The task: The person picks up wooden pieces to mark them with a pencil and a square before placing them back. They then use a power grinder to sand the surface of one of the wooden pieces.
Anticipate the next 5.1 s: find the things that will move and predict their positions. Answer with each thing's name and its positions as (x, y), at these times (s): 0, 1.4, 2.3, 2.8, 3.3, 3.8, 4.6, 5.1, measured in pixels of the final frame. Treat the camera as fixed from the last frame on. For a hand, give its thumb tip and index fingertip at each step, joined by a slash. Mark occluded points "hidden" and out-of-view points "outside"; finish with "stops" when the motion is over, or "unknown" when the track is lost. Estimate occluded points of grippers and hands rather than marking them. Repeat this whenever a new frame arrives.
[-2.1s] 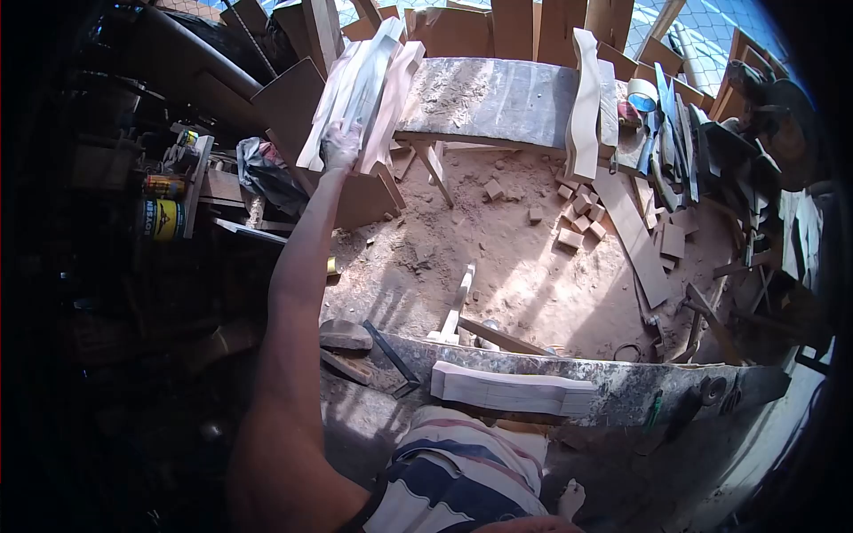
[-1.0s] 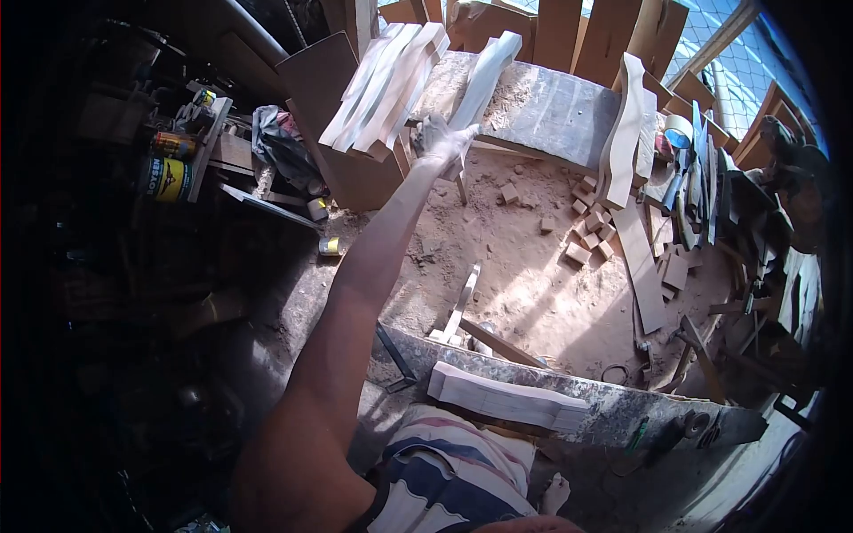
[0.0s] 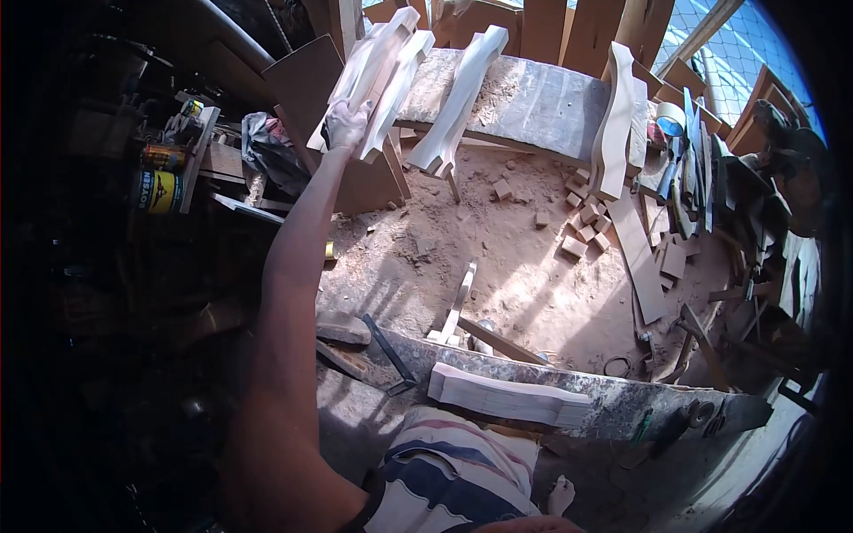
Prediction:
reddish curved wooden piece: (391, 95) (391, 95) (391, 95) (406, 90) (355, 235) (522, 462) (444, 501) (393, 485)
pale curved wooden piece: (401, 97) (401, 97) (401, 97) (415, 94) (377, 243) (538, 468) (453, 507) (410, 488)
light curved wooden piece: (376, 72) (369, 80) (367, 87) (360, 93) (360, 93) (360, 93) hidden hidden
yellow pencil: hidden hidden hidden hidden hidden (587, 452) (595, 446) (538, 392)
left hand: (369, 101)/(353, 103) (360, 117)/(340, 113) (356, 117)/(339, 114) (416, 126)/(401, 126) (381, 257)/(387, 254) (496, 478)/(504, 459) (415, 502)/(405, 482) (401, 493)/(392, 480)
right hand: (564, 475)/(561, 479) (559, 475)/(555, 478) (561, 481)/(556, 484) (559, 481)/(555, 484) (567, 486)/(563, 486) (574, 449)/(585, 431) (556, 460)/(586, 442) (525, 421)/(534, 397)

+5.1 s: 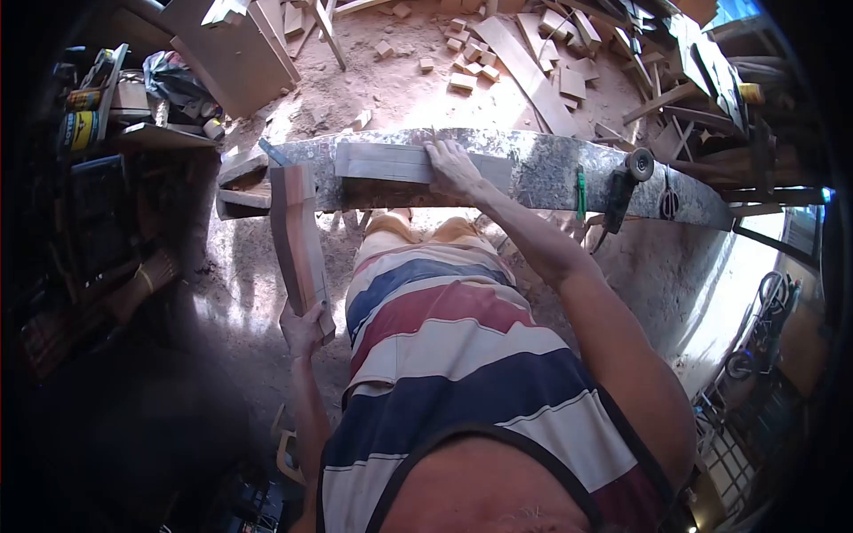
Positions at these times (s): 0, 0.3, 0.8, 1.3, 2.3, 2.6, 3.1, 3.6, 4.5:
reddish curved wooden piece: (292, 251) (353, 173) (388, 161) (377, 171) (378, 173) (377, 170) (376, 170) (367, 162) (348, 188)
pale curved wooden piece: (311, 248) (365, 176) (396, 165) (396, 172) (400, 174) (402, 172) (411, 170) (416, 174) (416, 178)
bundle of curved wooden pieces with dark stripe: (422, 165) (521, 162) (544, 172) stops
yellow pencil: (435, 137) (491, 151) (574, 179) (459, 176) (429, 173) (427, 170) (439, 169) (446, 171) (378, 115)
left hand: (322, 303)/(310, 290) (359, 227)/(343, 214) (385, 199)/(365, 184) (386, 200)/(387, 191) (376, 194)/(384, 198) (377, 192)/(385, 197) (379, 184)/(373, 191) (376, 178)/(354, 164) (370, 155)/(347, 154)
right hand: (436, 180)/(432, 143) (518, 189)/(540, 166) (532, 188)/(568, 167) (429, 186)/(448, 173) (390, 187)/(410, 176) (394, 188)/(408, 175) (411, 186)/(419, 178) (419, 184)/(430, 174) (369, 124)/(367, 124)

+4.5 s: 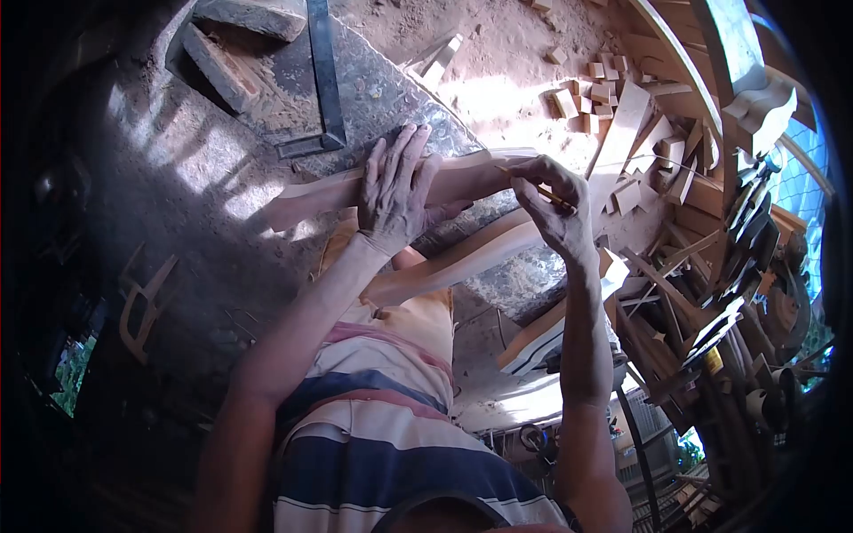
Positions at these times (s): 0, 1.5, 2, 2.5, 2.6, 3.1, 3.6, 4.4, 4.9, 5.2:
reddish curved wooden piece: (386, 185) (399, 158) (399, 158) (399, 158) (399, 158) (399, 158) (399, 158) (399, 158) (399, 158) (406, 173)
pale curved wooden piece: (460, 263) (460, 263) (456, 236) (445, 233) (445, 231) (443, 225) (470, 228) (469, 209) (466, 211) (443, 228)
yellow pencil: (540, 189) (549, 324) (558, 305) (553, 276) (553, 275) (555, 283) (562, 279) (576, 264) (643, 267) (586, 241)
left hand: (465, 201)/(435, 158) (481, 295)/(484, 249) (414, 272)/(435, 232) (413, 271)/(439, 232) (413, 270)/(441, 230) (413, 270)/(437, 231) (478, 270)/(507, 245) (497, 248)/(520, 221) (500, 253)/(520, 224) (451, 210)/(455, 156)
right hand: (516, 181)/(512, 172) (542, 310)/(539, 299) (544, 306)/(539, 289) (536, 280)/(532, 266) (537, 279)/(531, 264) (536, 290)/(530, 277) (565, 279)/(557, 265) (580, 256)/(569, 247) (644, 256)/(641, 246) (581, 233)/(575, 224)

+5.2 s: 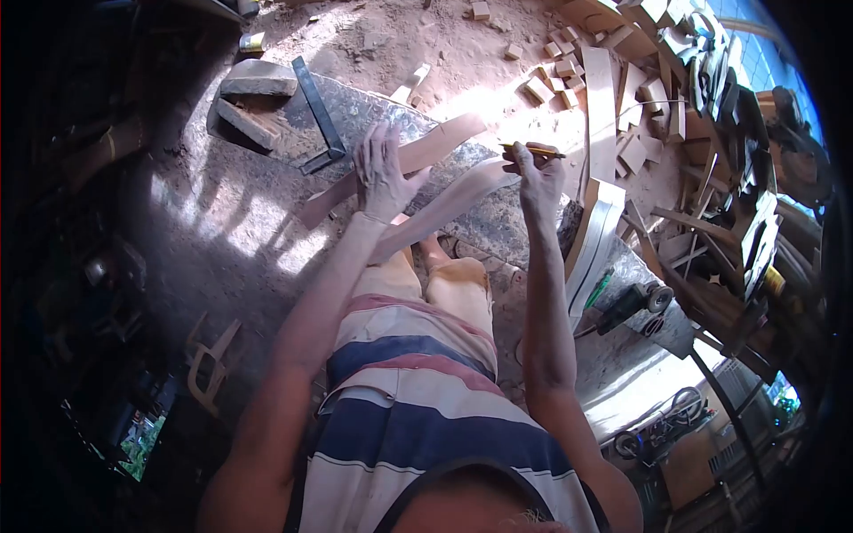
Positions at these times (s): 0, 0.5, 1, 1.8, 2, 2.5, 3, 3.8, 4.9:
pale curved wooden piece: (440, 211) (440, 211) (450, 187) (452, 192) (455, 194) (453, 189) (447, 201) (437, 206) (437, 206)
yellow pencil: (533, 151) (590, 198) (523, 191) (529, 177) (511, 189) (624, 206) (533, 297) (505, 292) (483, 176)
dark metal try square: (320, 113) (320, 113) (320, 113) (320, 113) (320, 113) (320, 113) (320, 113) (324, 92) (432, 145)
left hand: (425, 169)/(403, 123) (420, 167)/(410, 130) (465, 213)/(455, 182) (464, 212)/(453, 183) (464, 212)/(453, 183) (455, 215)/(453, 185) (453, 221)/(461, 192) (351, 115)/(330, 115) (401, 132)/(406, 120)
right hand: (522, 144)/(521, 143) (583, 189)/(579, 186) (524, 206)/(523, 210) (523, 200)/(525, 194) (508, 210)/(511, 204) (617, 211)/(618, 205) (525, 301)/(513, 303) (517, 271)/(517, 265) (437, 192)/(449, 178)

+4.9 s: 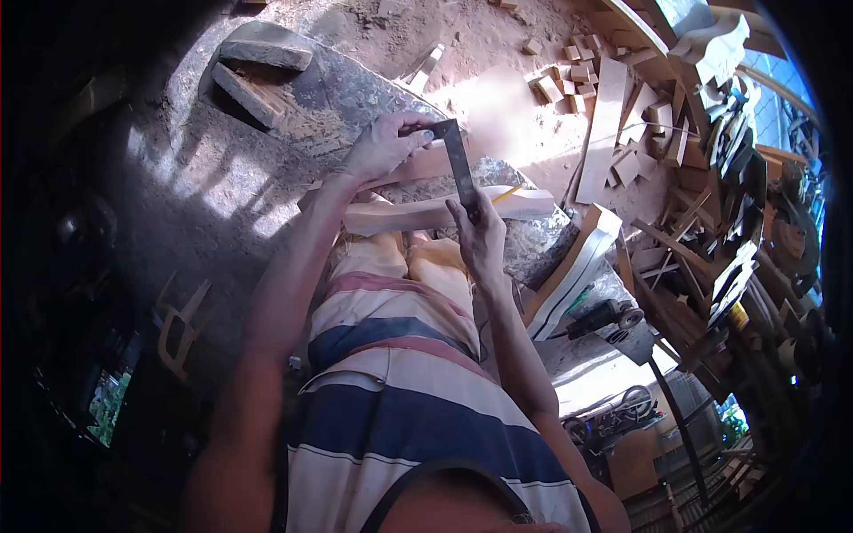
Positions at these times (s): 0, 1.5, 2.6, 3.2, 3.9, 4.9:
pale curved wooden piece: (444, 212) (463, 213) (448, 205) (449, 200) (442, 196) (442, 194)
yellow pencil: (501, 197) (571, 324) (553, 221) (556, 209) (557, 212) (546, 249)
dark metal try square: (458, 160) (572, 283) (535, 213) (533, 202) stops
left hand: (428, 139)/(432, 125) (509, 261)/(499, 225) (518, 244)/(514, 197) (511, 243)/(529, 203) (512, 240)/(526, 212) (513, 236)/(522, 206)
right hand: (453, 206)/(466, 192) (549, 313)/(550, 306) (541, 248)/(546, 237) (537, 239)/(545, 225) (536, 242)/(544, 229) (546, 260)/(543, 239)

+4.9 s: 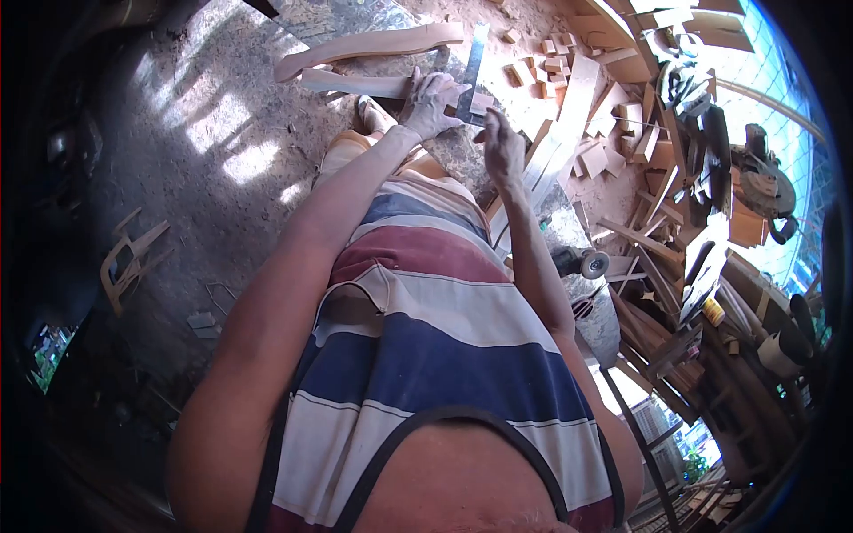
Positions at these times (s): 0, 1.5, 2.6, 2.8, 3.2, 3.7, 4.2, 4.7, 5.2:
yellow pencil: (490, 113) (507, 108) (496, 85) (485, 75) (473, 66) (477, 66) (526, 56) (400, 51) (430, 59)
dark metal try square: (473, 77) (472, 76) (375, 58) (397, 48) (394, 48) (392, 47) (419, 29) outside (430, 44)
left hand: (461, 122)/(470, 86) (459, 123)/(471, 85) (426, 103)/(407, 73) (436, 97)/(422, 85) (432, 93)/(418, 87) (430, 93)/(417, 87) (429, 61)/(417, 67) outside/(419, 3) (448, 18)/(454, 21)
right hand: (489, 115)/(488, 112) (501, 117)/(504, 100) (490, 81)/(486, 92) (476, 77)/(477, 84) (462, 73)/(464, 80) (472, 78)/(477, 78) (517, 63)/(511, 54) (399, 55)/(412, 34) (427, 65)/(445, 55)

